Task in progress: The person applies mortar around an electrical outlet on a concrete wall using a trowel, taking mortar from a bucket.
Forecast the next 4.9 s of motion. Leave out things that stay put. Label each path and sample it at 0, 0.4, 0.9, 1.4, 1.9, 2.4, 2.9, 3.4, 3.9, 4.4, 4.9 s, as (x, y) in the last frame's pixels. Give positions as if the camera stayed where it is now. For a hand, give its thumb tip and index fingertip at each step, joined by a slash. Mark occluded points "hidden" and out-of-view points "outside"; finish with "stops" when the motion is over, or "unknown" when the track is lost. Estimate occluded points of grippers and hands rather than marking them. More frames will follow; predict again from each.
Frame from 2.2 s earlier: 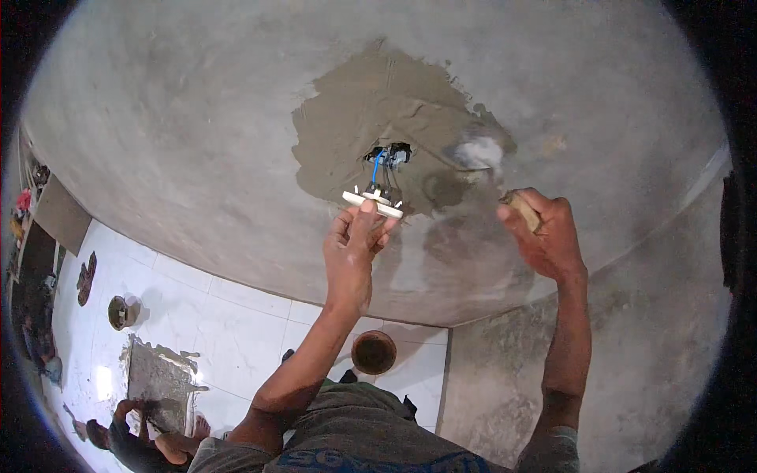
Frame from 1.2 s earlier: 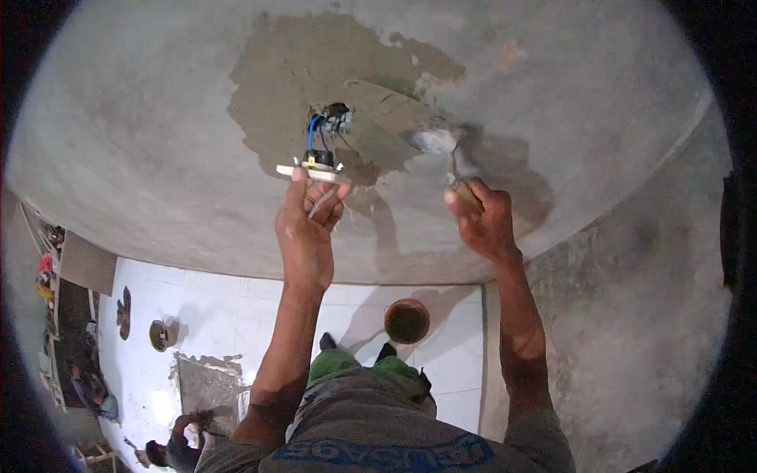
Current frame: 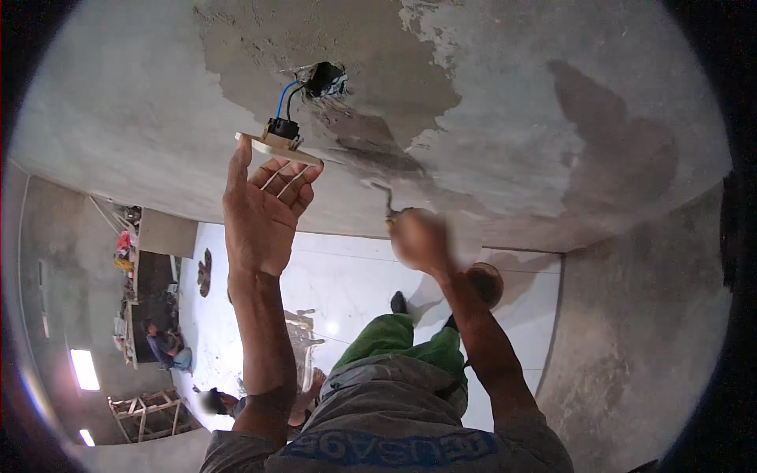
pointed steel trowel with wooden handle: (374, 184) (369, 149) (535, 229) (497, 355) (485, 291) (476, 294) (470, 301) (485, 326) (502, 314) (526, 285) (444, 197)
white electrical outlet with wires: (280, 145) (277, 151) (289, 145) hidden hidden hidden hidden hidden (377, 114) (382, 119) (300, 137)
left hand: (238, 147)/(288, 163) (234, 149)/(287, 165) (249, 154)/(303, 158) (392, 216)/(411, 210) (453, 285)/(448, 278) (461, 282)/(460, 280) (454, 282)/(454, 273) (365, 353)/(362, 342) (400, 214)/(398, 196) (373, 123)/(394, 128) (273, 143)/(313, 163)
right hand: (393, 226)/(404, 224) (386, 198)/(399, 195) (520, 281)/(523, 273) (483, 377)/(488, 377) (490, 311)/(496, 305) (474, 300)/(481, 295) (476, 320)/(478, 315) (483, 352)/(487, 346) (500, 343)/(502, 349) (514, 321)/(529, 319) (463, 244)/(478, 238)

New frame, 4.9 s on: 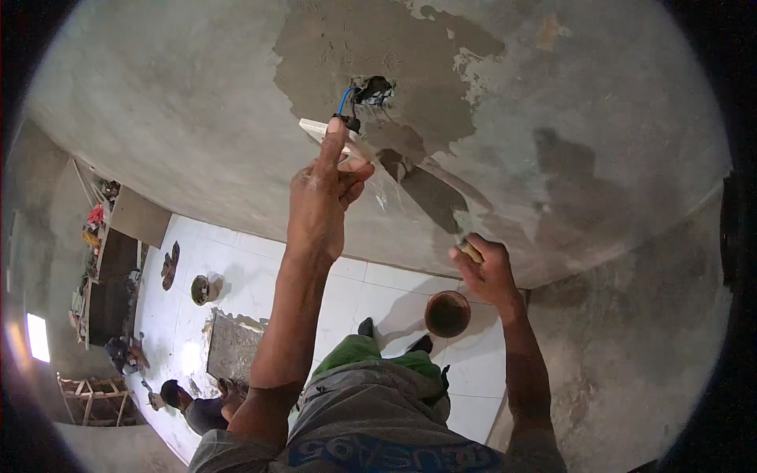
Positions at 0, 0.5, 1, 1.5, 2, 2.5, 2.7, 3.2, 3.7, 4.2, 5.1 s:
pointed steel trowel with wooden handle: (442, 210) (422, 156) (459, 193) (428, 159) (458, 203) (379, 167) (405, 196) (338, 166) (392, 170) (445, 166) (415, 188)
white electrical outlet with wires: (337, 135) (326, 140) (326, 140) (326, 143) (325, 144) (321, 147) (320, 146) (306, 143) (308, 145) (319, 140) (331, 132)
left hand: (335, 128)/(351, 157) (318, 128)/(339, 158) (316, 128)/(342, 158) (315, 126)/(344, 159) (313, 130)/(343, 161) (309, 129)/(344, 163) (304, 130)/(337, 161) (288, 126)/(324, 158) (290, 130)/(327, 156) (301, 126)/(331, 156) (311, 126)/(338, 150)
right hand: (455, 251)/(467, 249) (437, 202)/(444, 208) (471, 239)/(473, 244) (442, 197)/(452, 212) (464, 238)/(470, 248) (387, 203)/(399, 214) (414, 229)/(426, 234) (344, 202)/(354, 208) (394, 204)/(402, 209) (437, 206)/(439, 208) (424, 218)/(436, 215)

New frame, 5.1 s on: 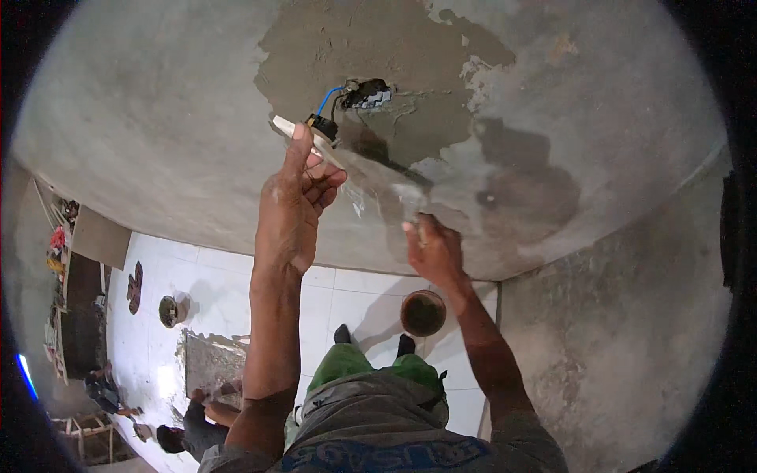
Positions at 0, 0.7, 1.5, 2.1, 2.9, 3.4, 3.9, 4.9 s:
pointed steel trowel with wooden handle: (397, 194) (485, 124) (480, 144) (444, 74) (477, 7) outside (425, 40) (461, 111)
white electrical outlet with wires: (312, 138) (323, 137) (339, 140) (361, 143) (368, 144) (370, 143) (354, 149) (342, 150)
left hand: (299, 132)/(325, 159) (308, 136)/(338, 155) (322, 142)/(349, 162) (348, 144)/(367, 162) (353, 145)/(371, 162) (358, 147)/(374, 163) (344, 147)/(360, 162) (333, 149)/(353, 164)
right hand: (410, 225)/(420, 221) (490, 178)/(499, 181) (505, 184)/(515, 183) (484, 117)/(507, 131) (529, 70)/(552, 70) (502, 78)/(522, 95) (446, 101)/(474, 115) (447, 161)/(454, 173)

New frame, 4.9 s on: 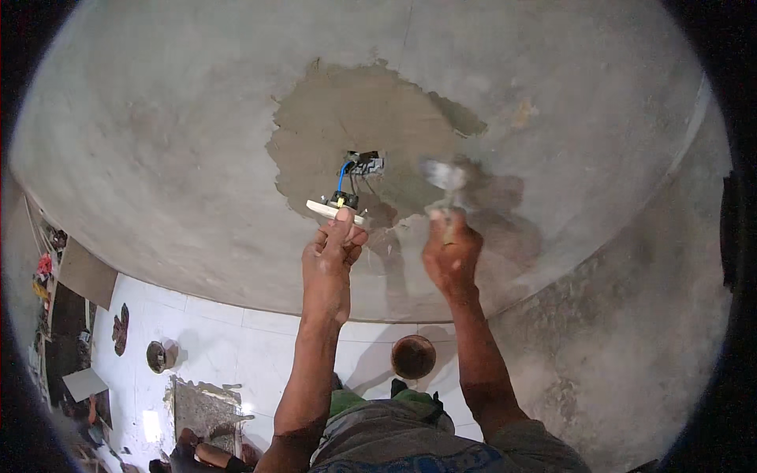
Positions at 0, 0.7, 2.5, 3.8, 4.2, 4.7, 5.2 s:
pointed steel trowel with wooden handle: (440, 173) (414, 198) (441, 288) (266, 208) (273, 197) (340, 183) (340, 222)
white electrical outlet with wires: (338, 210) (341, 212) (383, 210) (399, 210) stops
left hand: (337, 212)/(352, 224) (336, 213)/(347, 221) (386, 217)/(388, 218) (226, 352)/(230, 353) (242, 362)/(245, 361) (232, 381)/(233, 385) (227, 371)/(228, 376)
right hand: (429, 217)/(435, 226) (423, 238)/(424, 244) (435, 322)/(438, 322) (273, 257)/(283, 262) (273, 263)/(288, 257) (313, 236)/(317, 245) (329, 266)/(332, 269)

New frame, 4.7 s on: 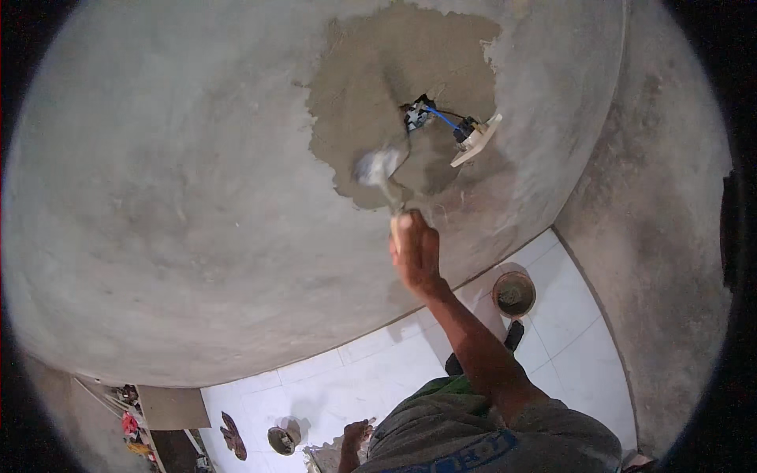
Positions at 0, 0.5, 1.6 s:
pointed steel trowel with wooden handle: (378, 158) (393, 201) (322, 246)
right hand: (388, 224)/(392, 234) (411, 248)/(413, 251) (365, 276)/(369, 280)

